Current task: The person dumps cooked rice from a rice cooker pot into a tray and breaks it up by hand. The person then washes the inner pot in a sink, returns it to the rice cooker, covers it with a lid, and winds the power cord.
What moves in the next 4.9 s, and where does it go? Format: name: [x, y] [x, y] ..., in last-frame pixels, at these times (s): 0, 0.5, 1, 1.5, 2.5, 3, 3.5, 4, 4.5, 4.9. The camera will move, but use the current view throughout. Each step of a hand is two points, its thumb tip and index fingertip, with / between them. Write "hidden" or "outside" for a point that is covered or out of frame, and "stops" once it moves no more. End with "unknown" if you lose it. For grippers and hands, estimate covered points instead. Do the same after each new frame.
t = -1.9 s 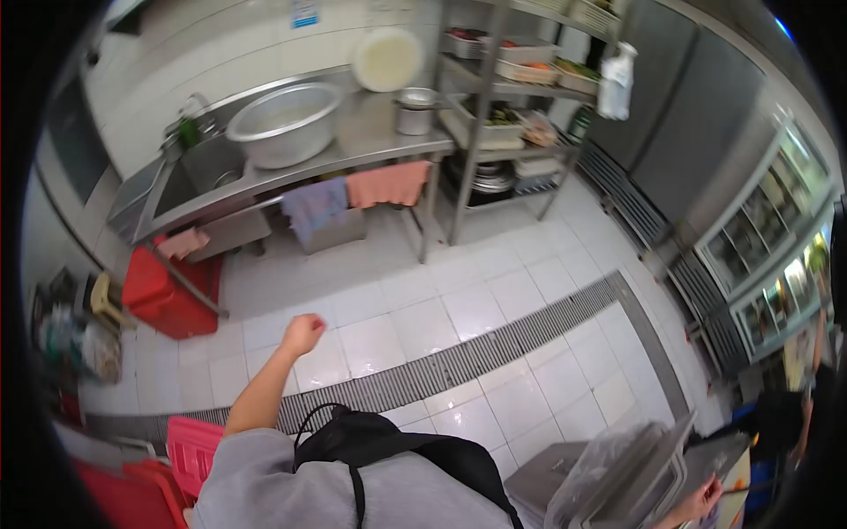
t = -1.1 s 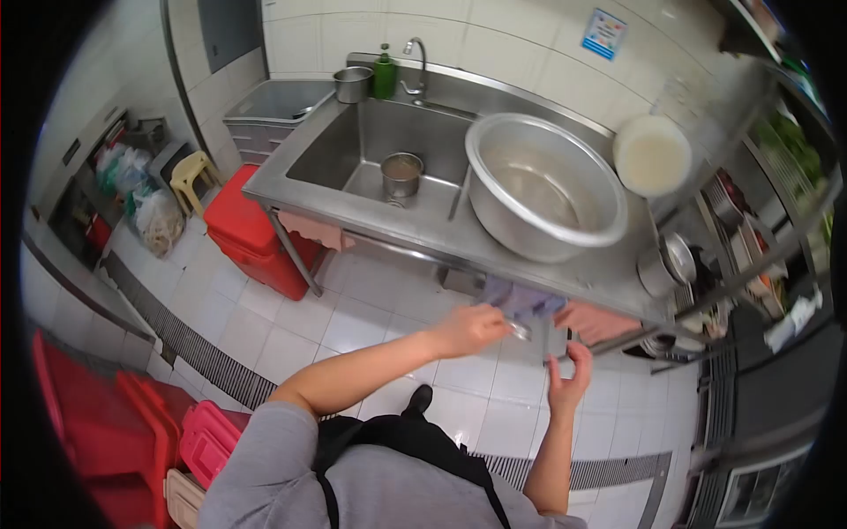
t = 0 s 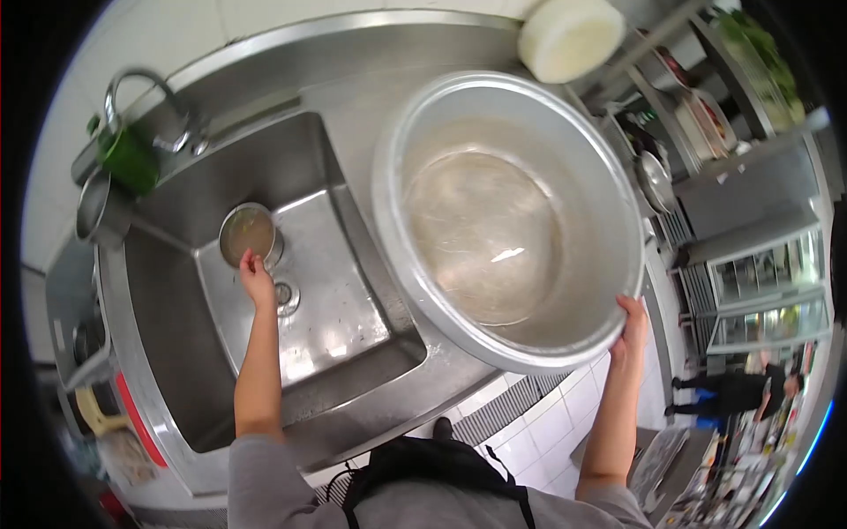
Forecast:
large metal inner pot: [506, 222] [509, 210] [235, 249] [660, 259] [664, 405] [653, 399] [689, 385] [712, 389] [718, 403] [737, 415]
glass refrigerator door: [770, 331] [770, 331] [770, 331] [770, 331] [770, 331] [770, 331] [770, 331] [769, 341] [776, 345] [771, 355]
left hand: [259, 252]/[252, 247] [324, 241]/[331, 218] [297, 292]/[312, 265] [528, 296]/[537, 265] [647, 262]/[641, 259] [683, 243]/[678, 241] [757, 340]/[762, 334] [753, 359]/[757, 354] [753, 368]/[757, 366] [753, 392]/[755, 392]
right hand: [621, 294]/[622, 280] [649, 291]/[659, 257] [566, 516]/outside [724, 435]/[738, 433] [669, 400]/[668, 402] [662, 400]/[660, 404] [694, 386]/[693, 389] [716, 395]/[715, 398] [722, 410]/[721, 411] [740, 423]/[739, 424]

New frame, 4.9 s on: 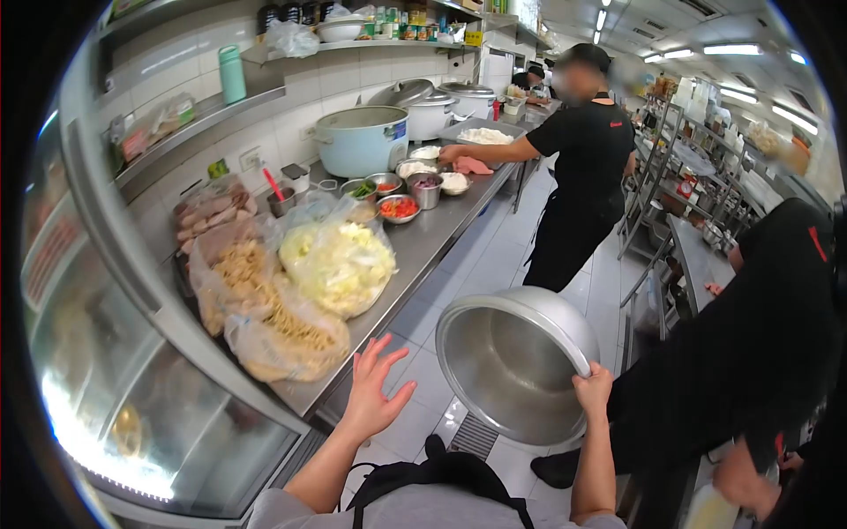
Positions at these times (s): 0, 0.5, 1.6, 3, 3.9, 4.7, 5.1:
large metal inner pot: [516, 364] [550, 237] [415, 78] [389, 106] [408, 115] stops
steel rice cooker lid: [401, 94] [401, 94] [401, 94] [403, 96] [369, 114] stops
black power cord: hidden hidden hidden [402, 139] [402, 139] [394, 145] [389, 155]
left hand: [412, 384]/[406, 352] [496, 293]/[487, 298] [391, 51]/[387, 52] [365, 127]/[361, 136] [369, 122]/[362, 135] stops
right hand: [579, 374]/[583, 369] [627, 208]/[626, 200] [444, 60]/[443, 59] [394, 85]/[394, 78] [363, 94]/[357, 91] [381, 129]/[379, 127] [378, 144]/[374, 143]

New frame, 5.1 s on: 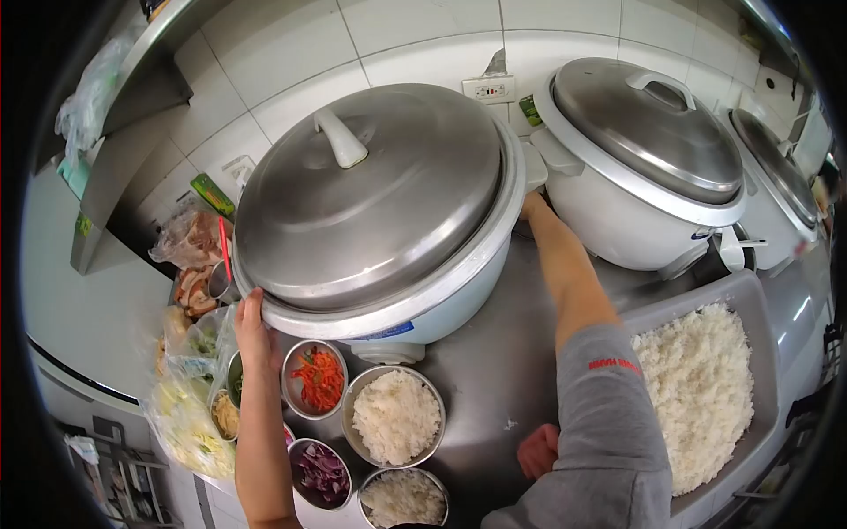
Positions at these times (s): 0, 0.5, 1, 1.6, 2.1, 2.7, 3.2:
black power cord: [521, 227] [530, 245] [667, 203] hidden outside [340, 119] [329, 150]
left hand: [254, 285]/[264, 281] [256, 282]/[266, 282] [255, 278]/[199, 254] [498, 168]/[489, 176] unknown
right hand: [503, 194]/[501, 184] [520, 188]/[525, 184] [669, 174]/[663, 187] unknown

